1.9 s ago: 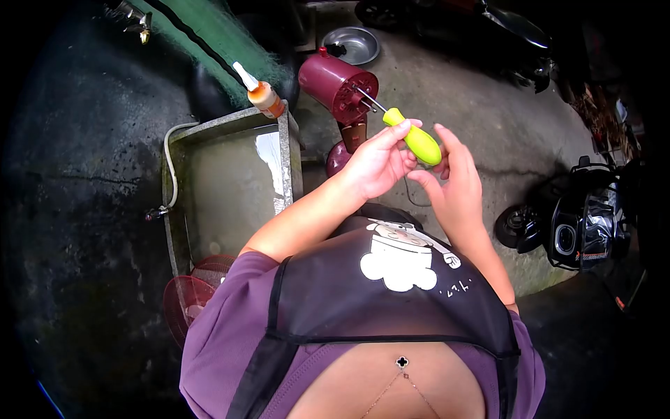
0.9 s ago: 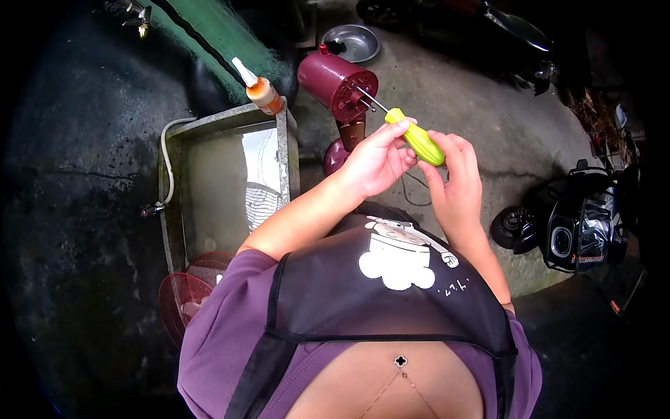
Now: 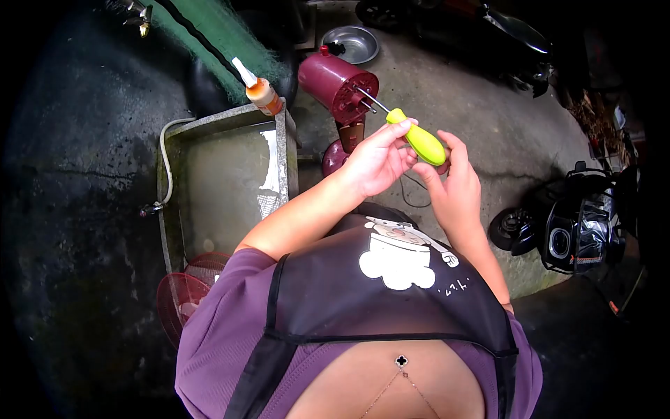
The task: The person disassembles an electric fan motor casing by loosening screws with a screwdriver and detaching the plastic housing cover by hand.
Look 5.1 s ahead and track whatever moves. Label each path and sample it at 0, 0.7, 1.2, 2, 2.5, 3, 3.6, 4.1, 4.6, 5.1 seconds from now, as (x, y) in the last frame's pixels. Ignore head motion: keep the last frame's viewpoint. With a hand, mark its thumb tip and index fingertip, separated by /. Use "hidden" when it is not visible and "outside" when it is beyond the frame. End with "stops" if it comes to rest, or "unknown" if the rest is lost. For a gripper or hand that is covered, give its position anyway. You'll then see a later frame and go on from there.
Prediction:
yellow-green handled screwdriver: (404, 125) (403, 123) (401, 127) (402, 124) (404, 124) (403, 126) (404, 125) (410, 134) (393, 146) (393, 146)
left hand: (401, 122)/(414, 123) (400, 121)/(412, 122) (396, 120)/(409, 120) (402, 124)/(417, 128) (400, 122)/(415, 128) (403, 124)/(417, 130) (403, 128)/(419, 133) (407, 144)/(420, 143) (386, 143)/(400, 149) (385, 143)/(398, 147)
right hand: (424, 161)/(437, 137) (423, 167)/(436, 140) (421, 172)/(434, 148) (425, 168)/(435, 141) (429, 165)/(439, 141) (425, 168)/(437, 143) (423, 165)/(436, 135) (420, 161)/(431, 141) (409, 168)/(416, 157) (405, 169)/(413, 156)

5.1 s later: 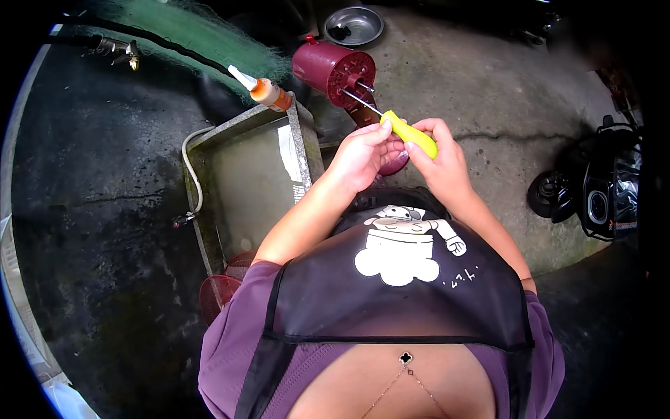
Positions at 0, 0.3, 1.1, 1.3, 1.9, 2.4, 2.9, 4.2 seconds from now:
yellow-green handled screwdriver: (395, 123) (390, 125) (392, 122) (393, 123) (389, 113) (385, 108) (382, 114) (390, 132)
left hand: (386, 121)/(403, 123) (380, 122)/(400, 124) (381, 121)/(399, 124) (385, 123)/(402, 126) (374, 114)/(392, 120) (373, 107)/(395, 118) (370, 98)/(395, 110) (321, 44)/(323, 48)
right hand: (411, 145)/(419, 130) (404, 152)/(413, 134) (410, 148)/(415, 133) (411, 149)/(414, 132) (409, 129)/(408, 125) (400, 132)/(404, 111) (392, 146)/(409, 111) (411, 156)/(411, 133)

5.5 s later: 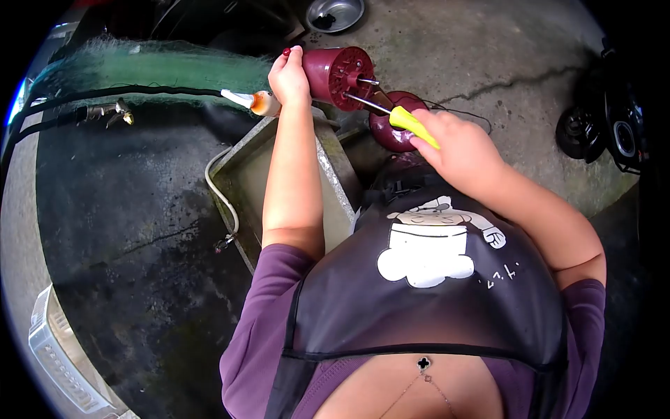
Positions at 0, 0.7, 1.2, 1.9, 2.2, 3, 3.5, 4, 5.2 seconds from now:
yellow-green handled screwdriver: (402, 118) (406, 116) (406, 113) (407, 116) (402, 112) (383, 109) (373, 119) stops
left hand: (298, 47)/(299, 50) (296, 48)/(297, 50) (297, 48)/(297, 49) (297, 47)/(297, 49) (297, 47)/(295, 47) (374, 109)/(391, 115) (375, 109)/(391, 113) (368, 107)/(384, 108) (369, 110)/(388, 110)
right hand: (421, 138)/(417, 127) (448, 100)/(421, 125) (441, 109)/(433, 100) (452, 114)/(440, 115) (438, 136)/(428, 127) (413, 134)/(417, 107) (398, 158)/(397, 124) (410, 165)/(417, 142) (406, 165)/(399, 127)

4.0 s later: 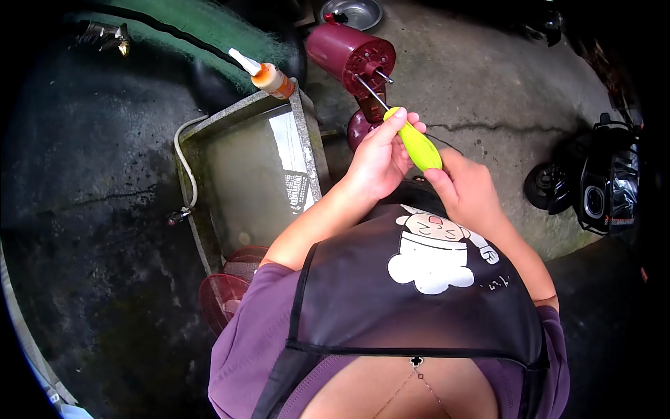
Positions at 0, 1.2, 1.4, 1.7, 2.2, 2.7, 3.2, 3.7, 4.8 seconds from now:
left hand: (398, 109)/(411, 116) (400, 113)/(416, 119) (398, 113)/(415, 118) (400, 113)/(417, 118) (398, 110)/(415, 114) (397, 110)/(417, 115) (395, 110)/(418, 117) (398, 108)/(424, 117) (400, 108)/(427, 116)
right hand: (426, 176)/(437, 157) (422, 175)/(430, 139) (424, 171)/(430, 135) (424, 172)/(432, 133) (419, 175)/(427, 127) (425, 168)/(416, 131) (424, 170)/(419, 126) (425, 171)/(431, 125) (432, 170)/(425, 138)

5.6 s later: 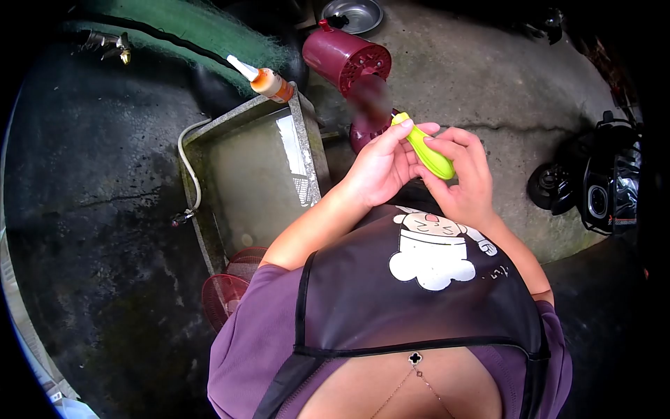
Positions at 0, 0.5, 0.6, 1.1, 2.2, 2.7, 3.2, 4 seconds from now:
yellow-green handled screwdriver: (407, 128) (416, 139) (417, 140) (456, 122) hidden (446, 88) (447, 88) (435, 91)
left hand: (400, 116)/(433, 129) (337, 100)/(365, 100) (342, 102)/(360, 100) (356, 106)/(369, 103) (380, 96)/(389, 94) (381, 98)/(391, 97) stops
right hand: (425, 170)/(431, 143) (444, 174)/(455, 147) (446, 174)/(457, 147) (506, 134)/(494, 126) unknown

